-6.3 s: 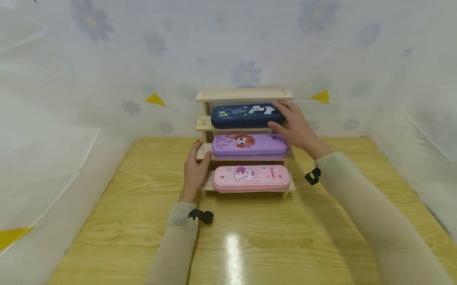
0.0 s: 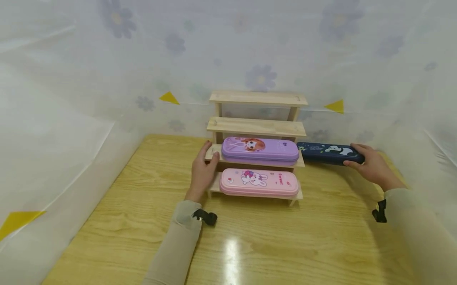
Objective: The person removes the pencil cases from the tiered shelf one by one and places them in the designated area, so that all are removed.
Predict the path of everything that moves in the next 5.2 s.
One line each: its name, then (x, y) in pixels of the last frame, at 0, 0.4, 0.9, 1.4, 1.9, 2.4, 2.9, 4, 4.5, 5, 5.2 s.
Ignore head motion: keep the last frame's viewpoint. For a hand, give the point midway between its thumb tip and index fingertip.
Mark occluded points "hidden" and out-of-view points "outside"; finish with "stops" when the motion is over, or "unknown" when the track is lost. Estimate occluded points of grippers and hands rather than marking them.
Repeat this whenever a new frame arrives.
right hand: (349, 151) (349, 153) (346, 156) (344, 159) (342, 158) (330, 152) (321, 147) (298, 143) (290, 147) (283, 153) (283, 155)

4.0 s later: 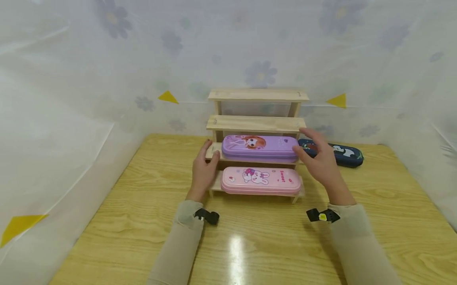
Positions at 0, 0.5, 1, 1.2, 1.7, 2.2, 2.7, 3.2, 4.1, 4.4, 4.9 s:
purple cartoon girl pencil case: (261, 146) (261, 146) (261, 146) (261, 147) (264, 148) (273, 149) (282, 151) (295, 153) (326, 154) (336, 154) (353, 154)
right hand: (299, 139) (292, 144) (285, 150) (285, 152) (288, 154) (297, 153) (305, 153) (320, 156) (353, 158) (363, 158) (380, 159)

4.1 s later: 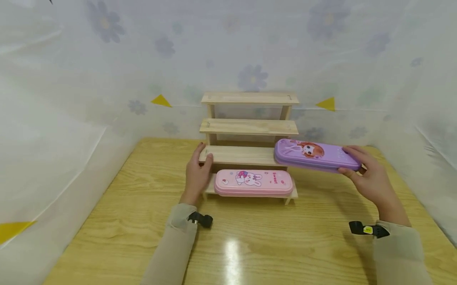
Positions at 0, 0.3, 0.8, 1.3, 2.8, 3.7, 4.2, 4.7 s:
purple cartoon girl pencil case: (317, 155) (326, 155) (342, 155) (332, 167) (328, 174) stops
right hand: (342, 159) (352, 158) (368, 160) (356, 166) (327, 162) (292, 173) (280, 178) (274, 182)

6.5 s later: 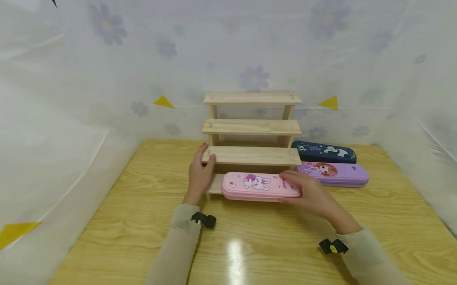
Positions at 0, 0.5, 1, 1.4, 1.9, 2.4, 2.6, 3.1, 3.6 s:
pink bunny pencil case: (262, 186) (273, 187) (286, 188) (298, 191) (316, 193) (340, 199) (348, 199) (349, 201) (341, 195)
right hand: (281, 189) (293, 189) (307, 190) (319, 192) (338, 197) (364, 201) (371, 203) (371, 204) (362, 196)

